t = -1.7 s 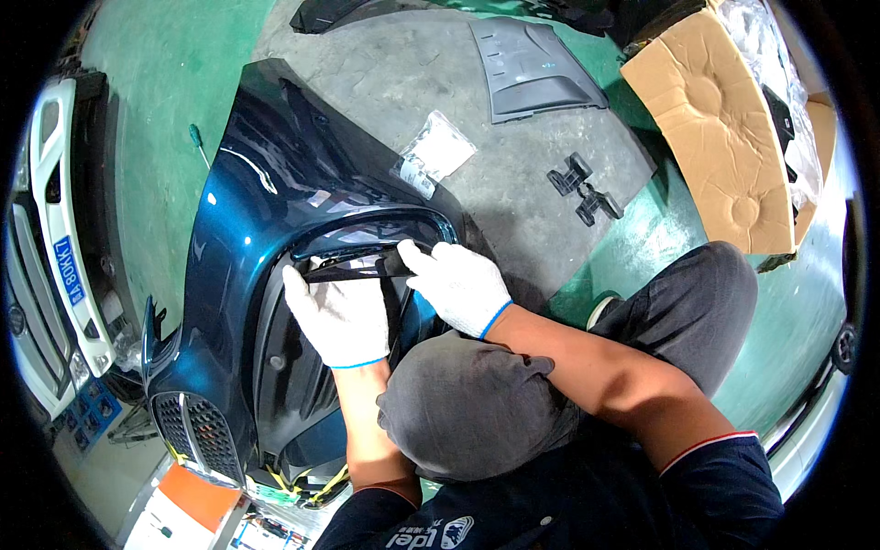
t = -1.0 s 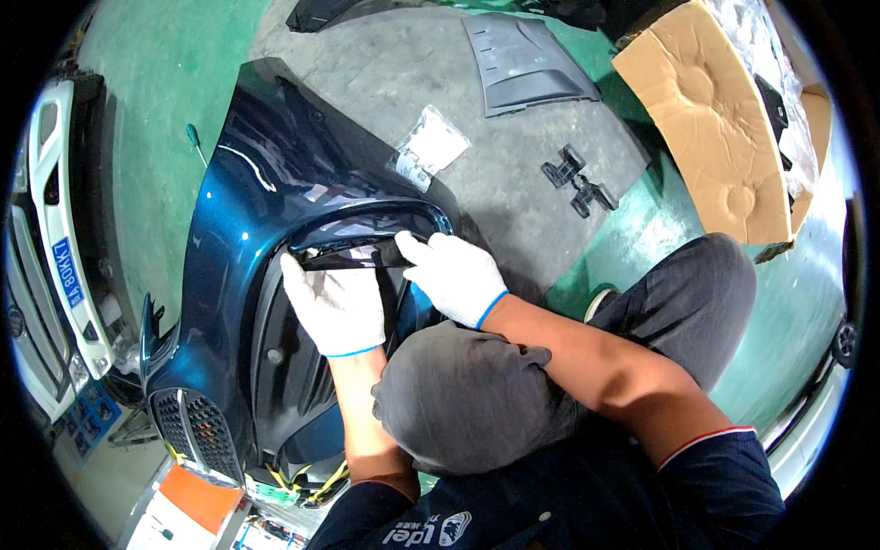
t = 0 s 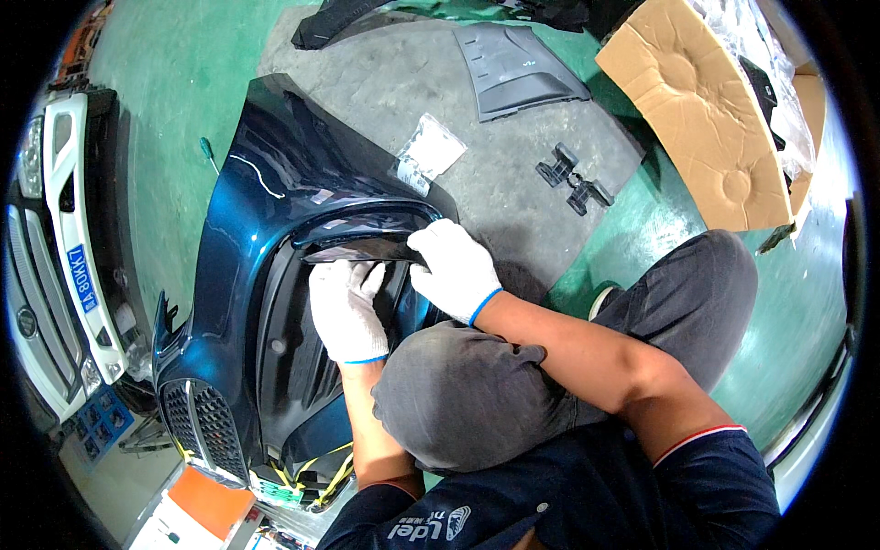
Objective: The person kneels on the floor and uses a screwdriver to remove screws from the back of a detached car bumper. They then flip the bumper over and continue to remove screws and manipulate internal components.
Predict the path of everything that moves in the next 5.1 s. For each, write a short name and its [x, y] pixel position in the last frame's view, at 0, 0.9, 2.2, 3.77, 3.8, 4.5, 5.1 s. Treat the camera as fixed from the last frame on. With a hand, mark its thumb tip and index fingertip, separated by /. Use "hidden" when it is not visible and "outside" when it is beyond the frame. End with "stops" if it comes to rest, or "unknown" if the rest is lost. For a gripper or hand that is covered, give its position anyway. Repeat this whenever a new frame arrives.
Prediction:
glossy black plastic trim piece: [366, 250] [367, 245] [362, 244] [352, 236] stops
left hand: [336, 263]/[344, 253] [344, 240]/[349, 239] [340, 231]/[343, 223] [344, 233]/[365, 225] [344, 233]/[365, 226] [316, 236]/[340, 225] [296, 242]/[316, 222]
right hand: [417, 267]/[418, 243] [412, 266]/[416, 233] [394, 248]/[425, 238] [376, 240]/[416, 232] [375, 241]/[416, 232] [370, 243]/[406, 237] [381, 261]/[404, 231]

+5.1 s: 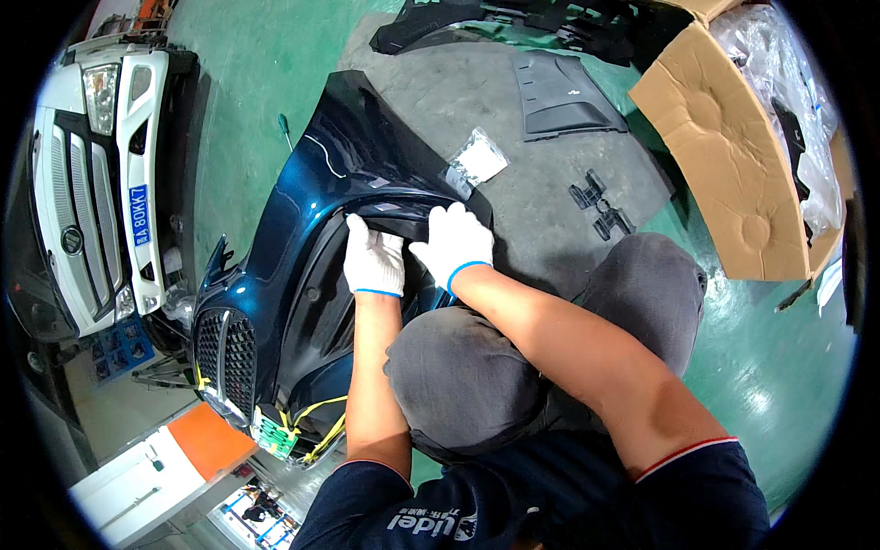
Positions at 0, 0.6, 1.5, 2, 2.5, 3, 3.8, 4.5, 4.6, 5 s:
glossy black plastic trim piece: [396, 225] [375, 224] [379, 213] [404, 228] [409, 228] [411, 226] [402, 226] [398, 224] stops
left hand: [348, 215]/[369, 204] [349, 223]/[376, 216] [352, 221]/[372, 211] [355, 217]/[375, 204] [383, 214]/[404, 205] [383, 212]/[412, 203] [395, 215]/[423, 212] [395, 213]/[411, 215] [393, 218]/[410, 222] [401, 217]/[415, 224]
right hand: [417, 245]/[441, 224] [390, 236]/[391, 227] [360, 233]/[368, 229] [456, 211]/[472, 216] [446, 238]/[457, 257] [440, 236]/[448, 253] [431, 229]/[449, 241] [421, 240]/[457, 241] [420, 241]/[452, 241] [429, 236]/[448, 239]

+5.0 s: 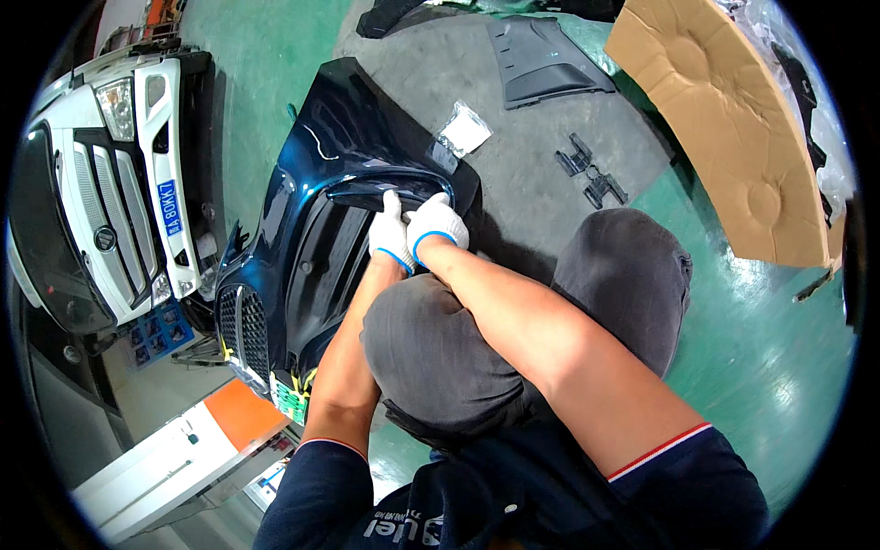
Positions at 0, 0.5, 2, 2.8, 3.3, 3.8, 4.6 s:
left hand: [388, 193]/[404, 199] [392, 188]/[412, 207] [368, 187]/[391, 187] [394, 198]/[401, 205] [396, 200]/[401, 201] [384, 195]/[385, 204] [386, 198]/[385, 200]
right hand: [414, 211]/[437, 212] [412, 212]/[439, 211] [428, 219]/[444, 228] [426, 227]/[442, 235] [429, 228]/[450, 239] [441, 218]/[459, 238] [447, 210]/[458, 228]

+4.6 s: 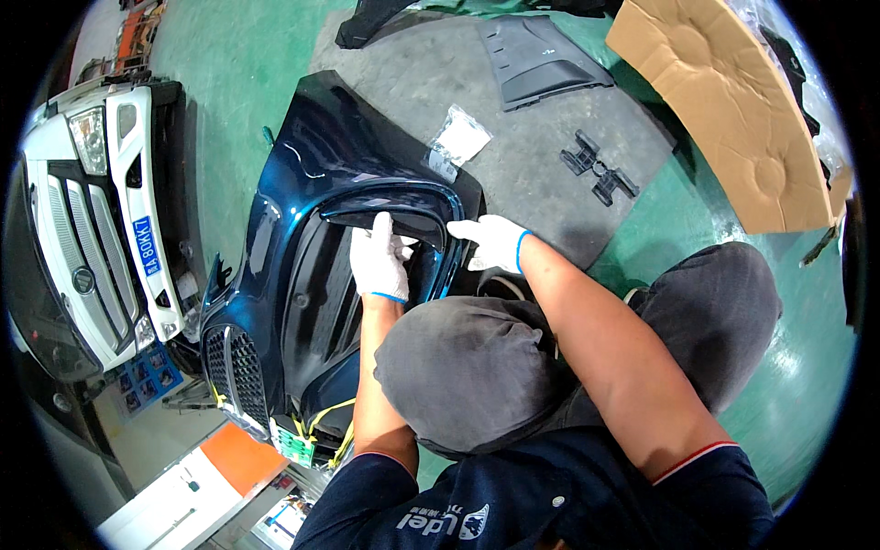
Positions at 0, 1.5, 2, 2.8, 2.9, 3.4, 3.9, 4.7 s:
glossy black plastic trim piece: [385, 221] [367, 243] [377, 228] [380, 224] [381, 224] [398, 203] [382, 209] [382, 220]
left hand: [385, 214]/[383, 217] [363, 241]/[364, 241] [377, 225]/[380, 230] [384, 221]/[380, 216] [387, 219]/[381, 214] [413, 206]/[405, 201] [397, 205]/[393, 206] [390, 214]/[387, 214]

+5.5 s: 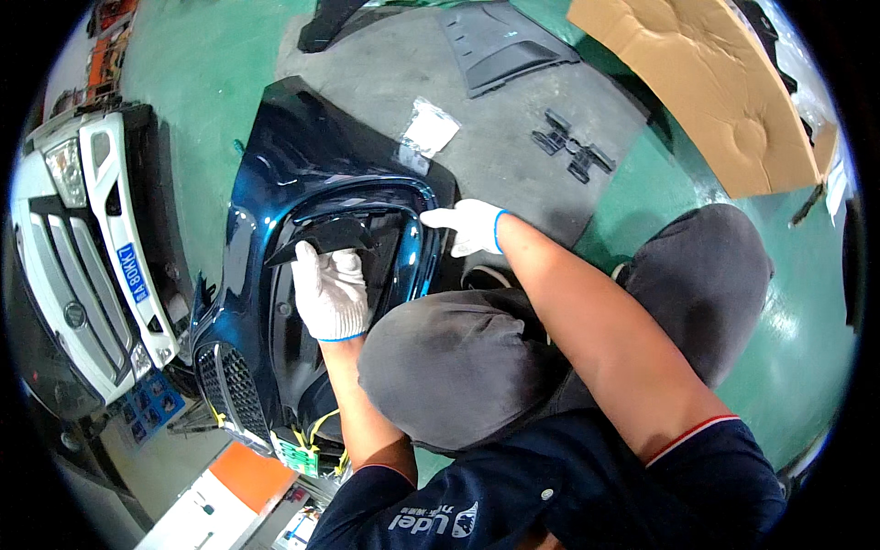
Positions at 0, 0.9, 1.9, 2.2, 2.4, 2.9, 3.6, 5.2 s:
glossy black plastic trim piece: [322, 236] [289, 291] [325, 241] [329, 236] [333, 232] [350, 233] [359, 230] [364, 239]
left hand: [297, 250]/[313, 234] [249, 306]/[260, 276] [309, 238]/[314, 231] [322, 234]/[324, 231] [329, 227]/[329, 228] [348, 217]/[346, 214] [372, 214]/[360, 231] [380, 232]/[366, 215]

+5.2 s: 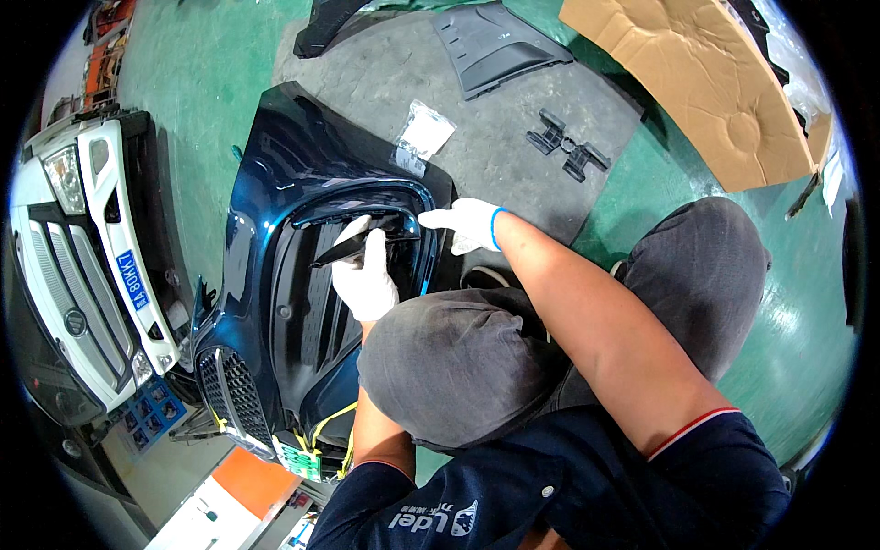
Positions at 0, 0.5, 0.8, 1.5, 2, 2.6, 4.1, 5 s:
glossy black plastic trim piece: [362, 243] [361, 242] [359, 242] [360, 244] [358, 237] [357, 235] [358, 226] [359, 226]
right hand: [420, 217]/[443, 232] [420, 219]/[444, 234] [420, 221]/[443, 235] [419, 238]/[434, 241] [418, 239]/[432, 243] [418, 235]/[437, 241] [417, 229]/[440, 241] [440, 196]/[468, 200]

